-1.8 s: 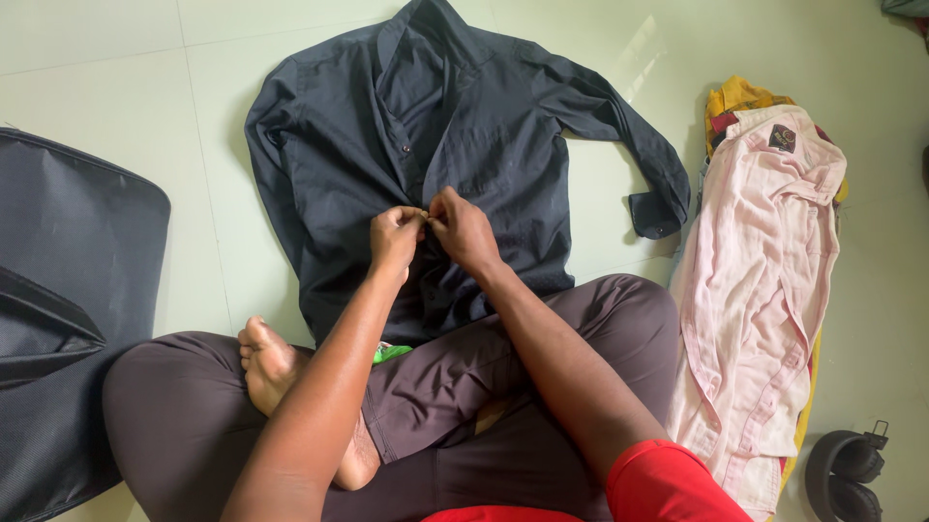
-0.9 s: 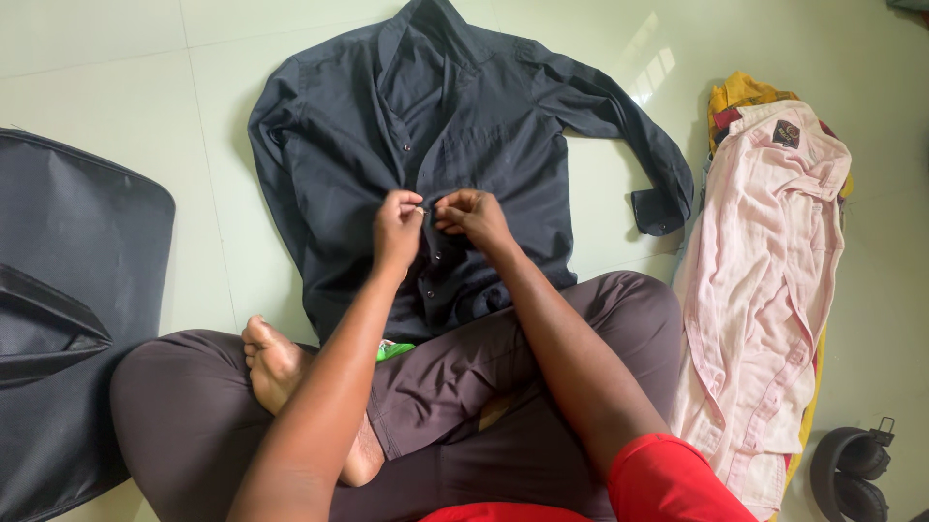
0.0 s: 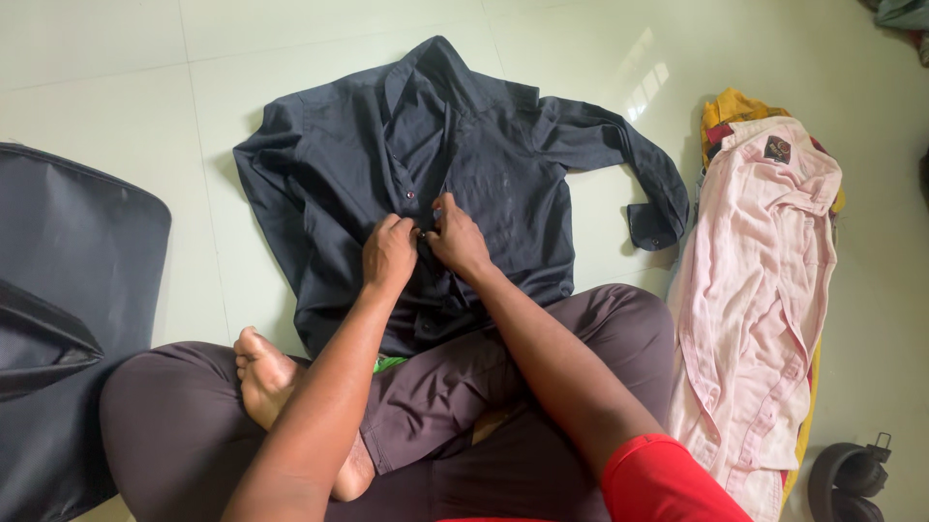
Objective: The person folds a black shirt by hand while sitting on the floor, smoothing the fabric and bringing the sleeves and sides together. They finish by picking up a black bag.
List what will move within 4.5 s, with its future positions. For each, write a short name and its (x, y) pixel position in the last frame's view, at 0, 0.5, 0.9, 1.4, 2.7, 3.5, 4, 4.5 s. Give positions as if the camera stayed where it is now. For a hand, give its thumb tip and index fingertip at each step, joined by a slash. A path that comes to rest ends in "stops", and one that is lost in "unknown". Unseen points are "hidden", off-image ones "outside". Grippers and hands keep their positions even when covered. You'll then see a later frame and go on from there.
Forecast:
right hand: (432, 230)/(439, 206) (443, 231)/(433, 225) (432, 223)/(429, 225) (431, 224)/(438, 201) (434, 222)/(437, 207) (427, 227)/(428, 216) stops

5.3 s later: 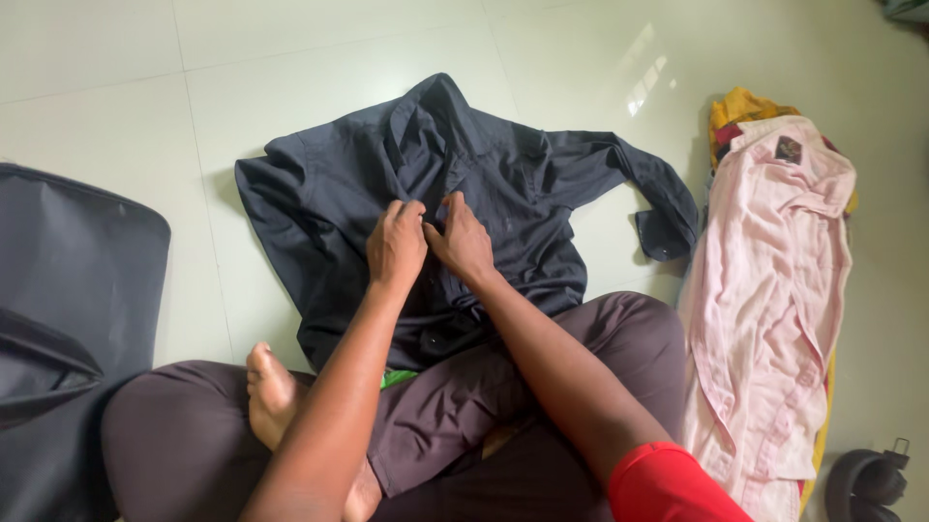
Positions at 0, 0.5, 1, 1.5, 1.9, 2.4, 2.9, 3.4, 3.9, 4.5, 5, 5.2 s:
left hand: (420, 218)/(418, 210) (416, 230)/(422, 210) (425, 225)/(423, 214) (425, 217)/(413, 207) (420, 216)/(418, 219) (422, 216)/(422, 208) (421, 220)/(419, 211) (421, 221)/(419, 214) (420, 221)/(417, 214) (417, 220)/(419, 219) (416, 215)/(414, 207) (429, 235)/(401, 201)
right hand: (422, 224)/(447, 207) (448, 211)/(443, 208) (441, 221)/(436, 215) (431, 219)/(431, 217) (435, 225)/(436, 215) (432, 221)/(442, 196) (432, 215)/(446, 199) (431, 215)/(445, 207) (434, 217)/(439, 202) (424, 226)/(428, 213) (431, 223)/(429, 215) (463, 224)/(480, 172)

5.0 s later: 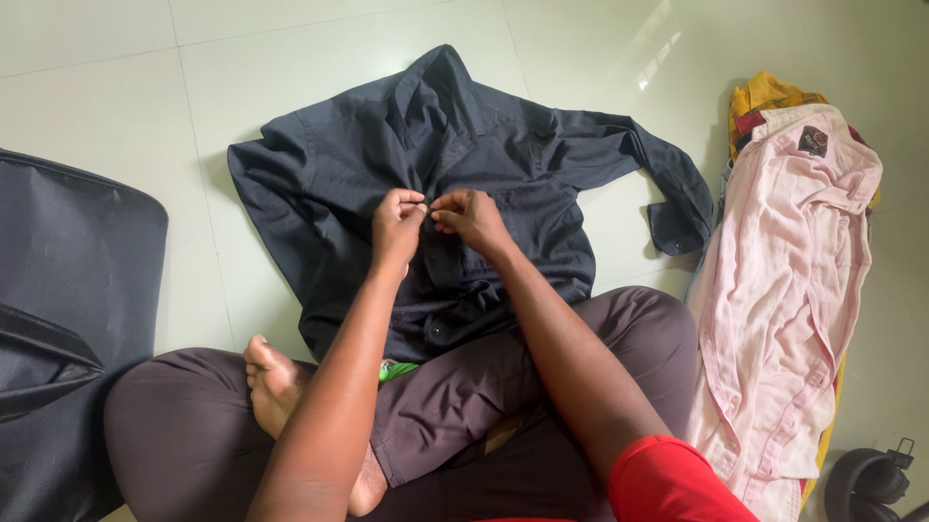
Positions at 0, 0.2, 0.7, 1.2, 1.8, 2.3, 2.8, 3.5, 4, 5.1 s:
left hand: (422, 204)/(420, 196) (436, 225)/(407, 190) (419, 178)/(416, 159) (379, 94)/(359, 79) (422, 212)/(418, 203) (416, 216)/(418, 208) (429, 207)/(427, 203) (426, 190)/(421, 185) (430, 196)/(428, 189) (432, 195)/(429, 200)
right hand: (438, 213)/(436, 203) (470, 213)/(488, 160) (454, 188)/(473, 199) (442, 200)/(466, 201) (444, 209)/(464, 211) (435, 215)/(452, 195) (440, 206)/(431, 202) (437, 195)/(447, 179) (439, 192)/(453, 181) (435, 203)/(442, 187)

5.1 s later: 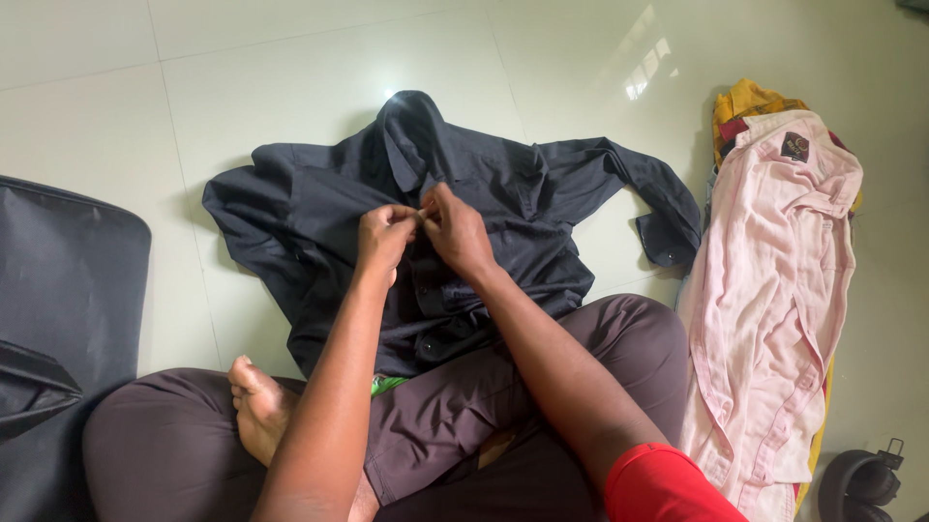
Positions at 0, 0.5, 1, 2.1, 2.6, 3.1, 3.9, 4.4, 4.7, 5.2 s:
black long-sleeved shirt: (421, 236) (420, 236) (430, 229) (405, 182) (400, 190) (336, 333) (405, 131) (412, 129) (430, 126) (443, 140)
left hand: (423, 211)/(419, 215) (414, 211)/(408, 209) (416, 216)/(404, 190) (319, 255)/(279, 191) (232, 258)/(225, 243) (115, 301)/(75, 285) (370, 235)/(344, 181) (431, 264)/(445, 240) (326, 249)/(346, 250) (322, 256)/(308, 226)
right hand: (425, 219)/(431, 203) (422, 220)/(419, 209) (483, 189)/(493, 169) (469, 261)/(475, 222) (530, 255)/(522, 225) outside (531, 181)/(558, 166) (590, 138)/(589, 134) (605, 157)/(606, 159) (546, 218)/(561, 161)

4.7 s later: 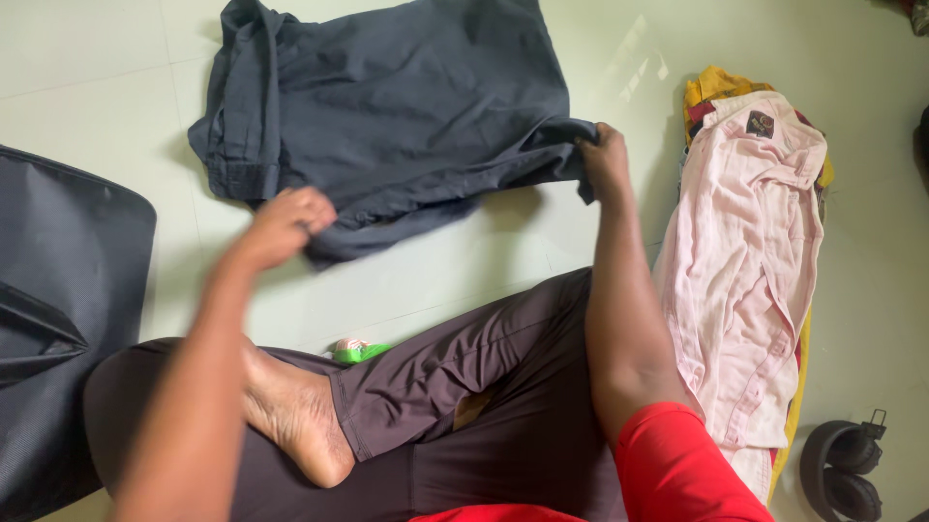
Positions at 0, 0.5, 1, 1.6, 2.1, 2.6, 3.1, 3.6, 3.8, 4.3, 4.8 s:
black long-sleeved shirt: (404, 116) (418, 131) (416, 146) (408, 144) (419, 140) (429, 156) (436, 157) (427, 167) (426, 154) (404, 158) (394, 167)
left hand: (304, 233)/(324, 234) (302, 242)/(289, 214) (294, 209)/(264, 206) (259, 208)/(256, 195) (270, 205)/(289, 195) (260, 216)/(282, 201) (310, 211)/(284, 192) unknown
right hand: (576, 146)/(578, 148) (521, 207)/(534, 152) (574, 142)/(599, 137) (563, 148)/(574, 153) (602, 178)/(608, 173) (540, 231)/(560, 166) (503, 248)/(501, 213) (494, 206)/(510, 198) (493, 164)/(507, 149) (561, 138)/(578, 109) (590, 182)/(606, 184)

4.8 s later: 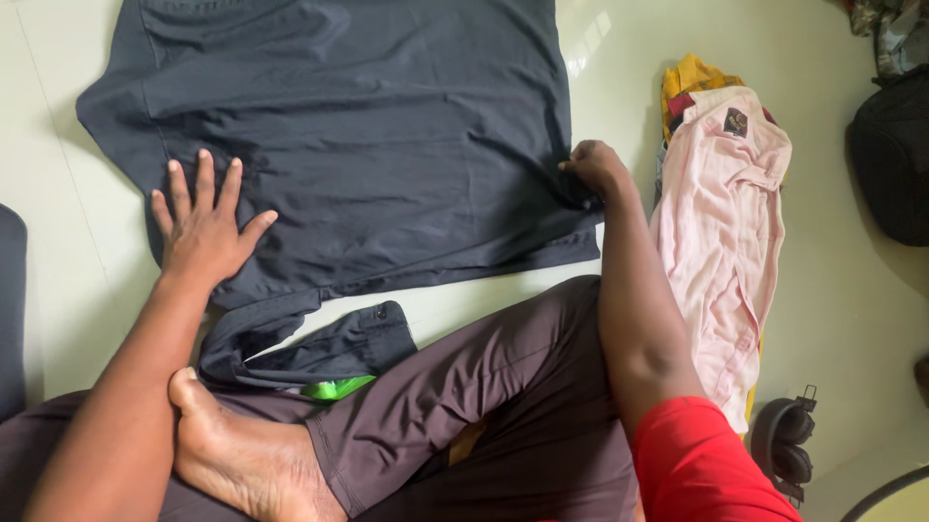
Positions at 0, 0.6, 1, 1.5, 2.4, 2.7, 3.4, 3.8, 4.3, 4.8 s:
black long-sleeved shirt: (348, 138) (358, 134) (375, 125) (369, 134) (339, 136) (336, 133) (367, 156) (372, 128) (376, 128) (389, 123)
left hand: (267, 205)/(228, 152) (300, 305)/(285, 277) (278, 287)/(265, 272) (257, 237)/(245, 224) (267, 220)/(211, 165) (256, 203)/(188, 153) (233, 189)/(161, 140) (202, 207)/(143, 176) (214, 239)/(200, 246) (216, 231)/(224, 216)
right hand: (563, 161)/(578, 162) (592, 209)/(599, 204) (615, 193)/(624, 190) (597, 170)/(609, 158) (428, 184)/(432, 136) (550, 108)/(577, 86) (461, 154)/(473, 113) (537, 160)/(550, 131) (439, 261)/(429, 227) (561, 209)/(555, 197)

